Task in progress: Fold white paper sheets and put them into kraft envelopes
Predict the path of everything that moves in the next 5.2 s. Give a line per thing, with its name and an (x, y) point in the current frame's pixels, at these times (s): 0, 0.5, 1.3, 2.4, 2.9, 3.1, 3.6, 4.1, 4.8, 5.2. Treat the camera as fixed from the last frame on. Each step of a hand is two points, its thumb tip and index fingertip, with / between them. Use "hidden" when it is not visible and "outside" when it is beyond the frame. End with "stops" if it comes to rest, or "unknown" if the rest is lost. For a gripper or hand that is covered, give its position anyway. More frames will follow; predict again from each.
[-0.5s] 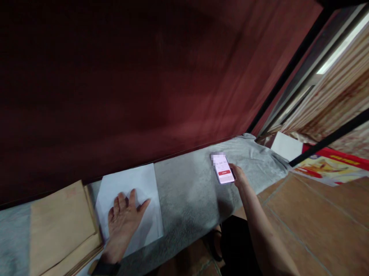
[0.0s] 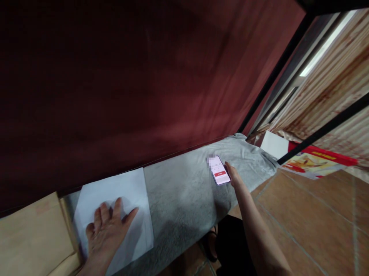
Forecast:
white paper sheet: (114, 216) (114, 216) (114, 216) (116, 217) (153, 196) (167, 193) (190, 185) (190, 187) (182, 196) (182, 197)
right hand: (223, 162)/(222, 168) (214, 165)/(213, 162) (141, 212)/(144, 199) (141, 204)/(143, 209) (169, 188)/(171, 189) (182, 188)/(184, 186) (202, 177)/(204, 175) (200, 178)/(199, 176) (198, 185)/(199, 177) (177, 197)/(174, 186)

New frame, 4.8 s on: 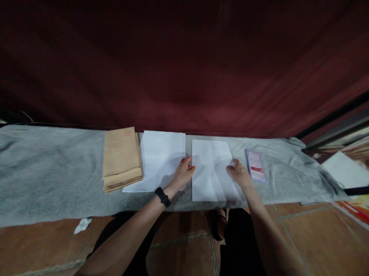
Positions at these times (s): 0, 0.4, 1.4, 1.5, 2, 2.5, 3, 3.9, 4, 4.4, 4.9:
white paper sheet: (213, 168) (214, 169) (213, 169) (212, 169) (211, 168) (211, 169) (210, 169) (222, 163) (221, 161) (214, 173) (214, 167)
left hand: (193, 167)/(193, 159) (204, 172)/(206, 161) (195, 165)/(192, 155) (196, 166)/(195, 156) (213, 184)/(212, 170) (212, 209)/(213, 186) (204, 200)/(210, 189) (193, 170)/(200, 165) (184, 159)/(178, 140) (199, 168)/(194, 157) (195, 156)/(193, 150)
right hand: (231, 167)/(233, 161) (209, 167)/(208, 158) (230, 163)/(233, 158) (230, 164)/(232, 159) (221, 162)/(223, 154) (214, 176)/(214, 164) (226, 177)/(228, 167) (234, 171)/(232, 169) (244, 165)/(240, 166) (227, 166)/(225, 166) (230, 172)/(229, 171)

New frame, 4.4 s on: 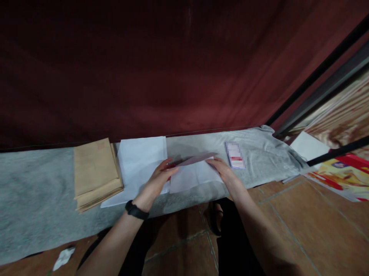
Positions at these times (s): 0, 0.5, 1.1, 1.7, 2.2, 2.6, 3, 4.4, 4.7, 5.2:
white paper sheet: (194, 169) (196, 164) (195, 164) (196, 163) (197, 162) (197, 164) (196, 168) (198, 166) (197, 163) (195, 159)
left hand: (179, 168)/(174, 158) (176, 157)/(174, 151) (203, 199)/(204, 183) (198, 192)/(199, 183) (187, 189)/(193, 179) (181, 187)/(185, 186) (185, 196)/(189, 190) (179, 180)/(179, 182) (177, 169)/(177, 172) (177, 158)/(176, 158)
right hand: (206, 160)/(205, 161) (212, 166)/(212, 165) (211, 165)/(213, 160) (196, 169)/(192, 161) (204, 168)/(202, 159) (220, 176)/(209, 172) (219, 183)/(213, 180) (217, 173)/(216, 178) (214, 165)/(216, 171) (212, 158)/(214, 159)

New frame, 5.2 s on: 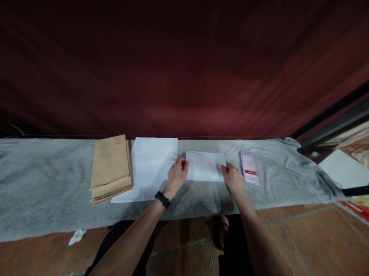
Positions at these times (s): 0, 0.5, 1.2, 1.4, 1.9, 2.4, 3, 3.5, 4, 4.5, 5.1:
left hand: (187, 163)/(186, 162) (188, 167)/(189, 163) (207, 184)/(211, 174) (207, 185)/(211, 175) (207, 185)/(209, 173) (207, 185)/(207, 172) (207, 172)/(207, 163) (197, 165)/(194, 155) (199, 169)/(199, 159) (193, 167)/(191, 156) (202, 171)/(200, 159)
right hand: (223, 167)/(226, 169) (224, 166)/(226, 167) (225, 166)/(228, 167) (219, 164)/(225, 157) (209, 168)/(208, 159) (213, 166)/(215, 157) (213, 165)/(215, 156) (213, 165)/(215, 156) (203, 167)/(203, 158) (216, 165)/(221, 158) (210, 166)/(214, 156)

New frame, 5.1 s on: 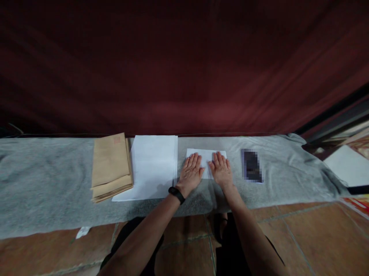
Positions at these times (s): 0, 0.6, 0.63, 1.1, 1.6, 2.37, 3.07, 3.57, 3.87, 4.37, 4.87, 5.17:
white paper sheet: (207, 163) (207, 164) (207, 164) (210, 162) (214, 151) (208, 163) (205, 170) stops
left hand: (203, 169)/(201, 157) (197, 170)/(194, 159) (197, 170)/(194, 159) (196, 172)/(200, 162) (200, 163)/(191, 153) (189, 168)/(185, 157) (193, 168)/(194, 163) (203, 170)/(199, 157) (199, 169)/(194, 157) (203, 177)/(204, 163) (196, 175)/(193, 162) (198, 176)/(197, 161)
right hand: (211, 164)/(215, 154) (222, 165)/(228, 160) (222, 165)/(227, 161) (223, 163)/(225, 162) (220, 165)/(223, 160) unknown

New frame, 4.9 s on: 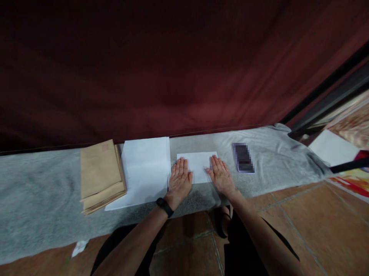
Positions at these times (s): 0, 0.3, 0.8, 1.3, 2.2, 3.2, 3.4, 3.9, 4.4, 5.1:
white paper sheet: (198, 167) (199, 167) (199, 166) (200, 167) (203, 149) (199, 164) (200, 164) (200, 165) (208, 162) (200, 175)
left hand: (190, 174)/(186, 161) (192, 174)/(190, 160) (193, 168)/(191, 157) (189, 168)/(185, 157) (193, 165)/(192, 160) unknown
right hand: (208, 171)/(211, 158) (210, 167)/(213, 157) (204, 164)/(206, 155) (217, 162)/(220, 156) (208, 166)/(208, 165) (195, 177)/(193, 164) (199, 175)/(198, 163) (210, 163)/(212, 155) (219, 156)/(218, 154) (215, 192)/(202, 186)

